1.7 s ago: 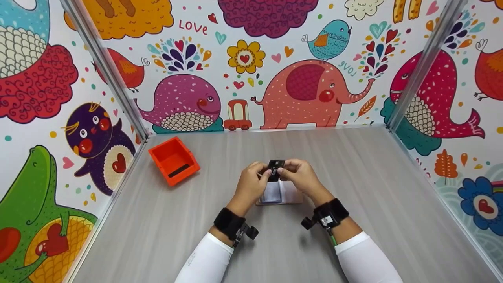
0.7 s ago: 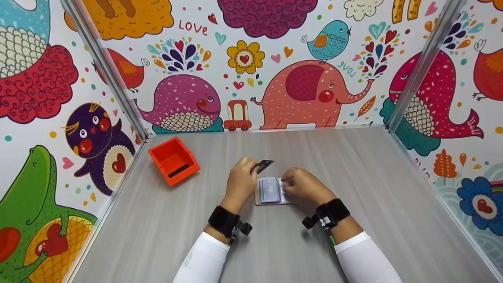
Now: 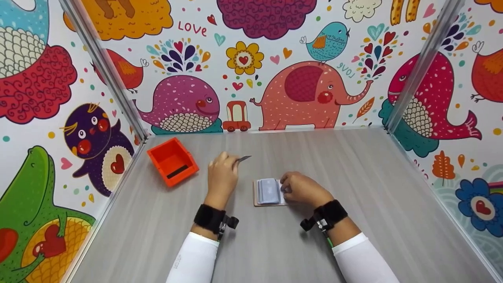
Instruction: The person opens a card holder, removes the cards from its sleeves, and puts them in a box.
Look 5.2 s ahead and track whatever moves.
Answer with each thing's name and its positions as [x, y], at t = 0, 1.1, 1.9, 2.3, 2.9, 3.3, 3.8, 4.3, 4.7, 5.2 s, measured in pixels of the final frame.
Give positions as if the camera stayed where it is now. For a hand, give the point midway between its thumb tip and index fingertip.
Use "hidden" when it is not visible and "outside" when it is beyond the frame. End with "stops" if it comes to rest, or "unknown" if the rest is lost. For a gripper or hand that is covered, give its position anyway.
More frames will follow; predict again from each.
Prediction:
black VIP card: [243, 159] [184, 162] [187, 167] [183, 168] [177, 170] stops
left hand: [238, 164] [177, 168] [180, 174] [187, 178] [215, 170] [245, 183] [259, 192] [261, 198] stops

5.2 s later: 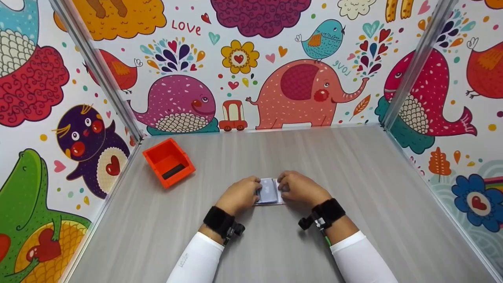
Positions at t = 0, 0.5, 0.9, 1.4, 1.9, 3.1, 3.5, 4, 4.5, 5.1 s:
right hand: [282, 196] [282, 196] [284, 196] [276, 188] [268, 194] [289, 185] [287, 189] [285, 191] [284, 192] [276, 187]

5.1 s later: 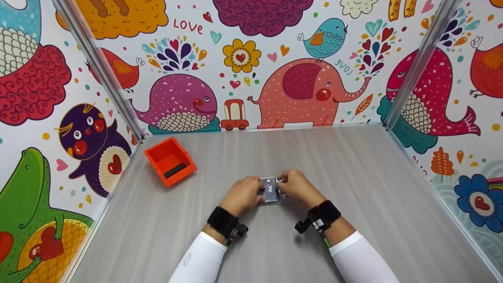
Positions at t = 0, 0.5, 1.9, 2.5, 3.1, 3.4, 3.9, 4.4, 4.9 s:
black VIP card: [269, 189] [269, 189] [272, 188] [281, 185] [278, 172] [275, 171] [271, 172] [267, 169] [240, 164]
left hand: [263, 200] [263, 201] [262, 201] [261, 202] [263, 183] [263, 173] [267, 173] [263, 173] [242, 166]
right hand: [278, 187] [277, 187] [274, 188] [284, 185] [281, 173] [278, 172] [274, 175] [272, 177] [280, 191]

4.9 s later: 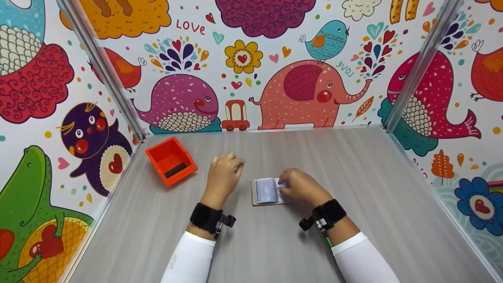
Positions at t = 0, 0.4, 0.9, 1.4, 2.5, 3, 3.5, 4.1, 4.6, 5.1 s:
black VIP card: [240, 164] [225, 156] [193, 158] [186, 165] hidden [176, 169] stops
left hand: [243, 166] [221, 162] [188, 164] [179, 170] [186, 173] [226, 170] [258, 193] [261, 197] stops

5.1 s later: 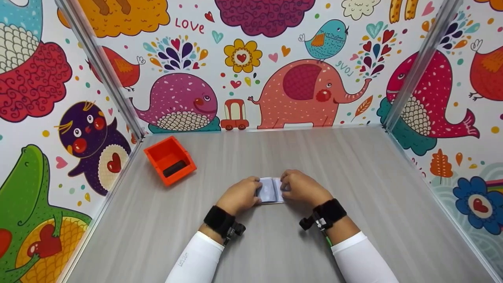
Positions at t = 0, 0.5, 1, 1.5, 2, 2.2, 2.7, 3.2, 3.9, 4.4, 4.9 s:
right hand: [283, 195] [284, 196] [284, 197] [285, 191] [276, 189] [270, 194] [274, 197] [285, 180] [288, 183] [284, 185] [275, 188]

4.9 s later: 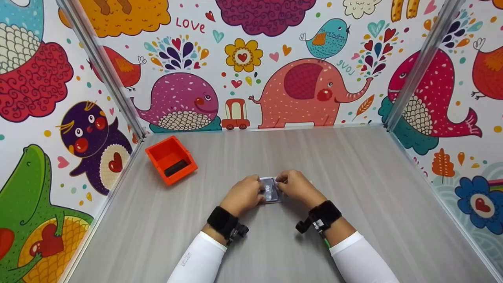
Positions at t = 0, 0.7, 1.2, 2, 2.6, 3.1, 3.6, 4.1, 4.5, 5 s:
black VIP card: [269, 189] [269, 189] [269, 188] [271, 188] [278, 185] [281, 182] [282, 177] [276, 171] [272, 171] [272, 171]
left hand: [263, 201] [264, 200] [264, 199] [262, 201] [262, 201] [263, 201] [261, 199] [258, 180] [262, 174] [267, 175]
right hand: [276, 188] [277, 187] [275, 185] [275, 187] [281, 186] [284, 184] [286, 178] [279, 173] [276, 172] [275, 174]

